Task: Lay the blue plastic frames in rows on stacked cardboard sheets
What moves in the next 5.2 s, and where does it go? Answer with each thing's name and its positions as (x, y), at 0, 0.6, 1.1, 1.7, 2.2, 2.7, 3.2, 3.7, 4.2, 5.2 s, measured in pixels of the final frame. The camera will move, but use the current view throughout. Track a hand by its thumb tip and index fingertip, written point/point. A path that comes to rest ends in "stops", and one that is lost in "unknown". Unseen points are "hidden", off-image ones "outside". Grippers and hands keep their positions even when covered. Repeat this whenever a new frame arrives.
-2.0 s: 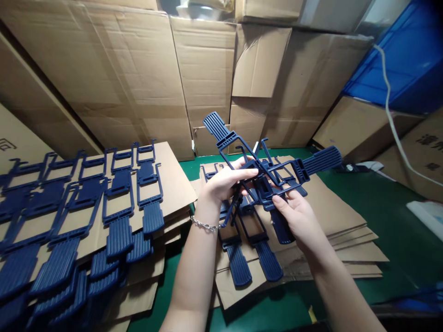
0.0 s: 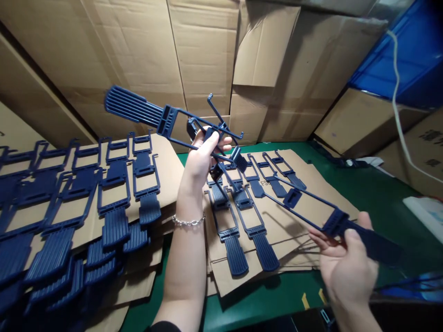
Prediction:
blue plastic frame with ribbed paddle: (331, 221) (304, 244) (284, 241) (274, 222) stops
blue plastic frame with ribbed paddle: (232, 157) (226, 148) (229, 153) (235, 158) (269, 194) (317, 200) (295, 220) (295, 212) (299, 224) (299, 224)
blue plastic frame with ribbed paddle: (170, 123) (162, 141) (171, 138) (176, 138) (222, 133) (214, 127) (223, 133) (249, 143) (274, 156) (347, 210)
thin blue plastic sprue: (217, 118) (198, 121) (208, 123) (218, 130) (236, 189) (218, 183) (219, 188) (230, 197) (232, 209) (212, 168)
left hand: (216, 132)/(218, 133) (202, 131)/(203, 132) (210, 132)/(211, 135) (213, 133)/(217, 131) (254, 148)/(266, 153) (240, 150)/(252, 144) (246, 166)/(251, 161) (269, 190)/(277, 176) (283, 219)/(294, 203) (227, 153)/(226, 138)
right hand: (347, 229)/(359, 212) (305, 251)/(317, 247) (279, 255)/(296, 237) (302, 243)/(282, 223) (286, 225)/(276, 216) (322, 225)/(317, 211) (304, 232)/(305, 221) (299, 214)/(298, 205) (300, 176)/(296, 181) (355, 233)/(364, 230)

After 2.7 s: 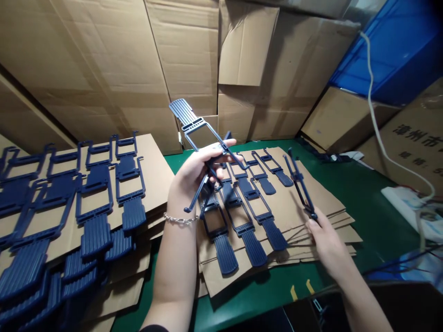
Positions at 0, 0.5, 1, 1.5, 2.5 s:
blue plastic frame with ribbed paddle: (304, 196) (284, 216) (284, 209) (288, 220) (288, 220)
blue plastic frame with ribbed paddle: (196, 129) (207, 135) (232, 144) (257, 156) (329, 204)
thin blue plastic sprue: (203, 184) (205, 190) (215, 198) (216, 210) (198, 170)
left hand: (223, 151)/(235, 145) (230, 166)/(236, 161) (251, 189)/(260, 175) (264, 217)/(275, 201) (212, 154)/(211, 139)
right hand: (306, 220)/(302, 206) (291, 228)/(292, 217) (284, 210)/(284, 202) (280, 174)/(278, 180) (336, 226)/(343, 222)

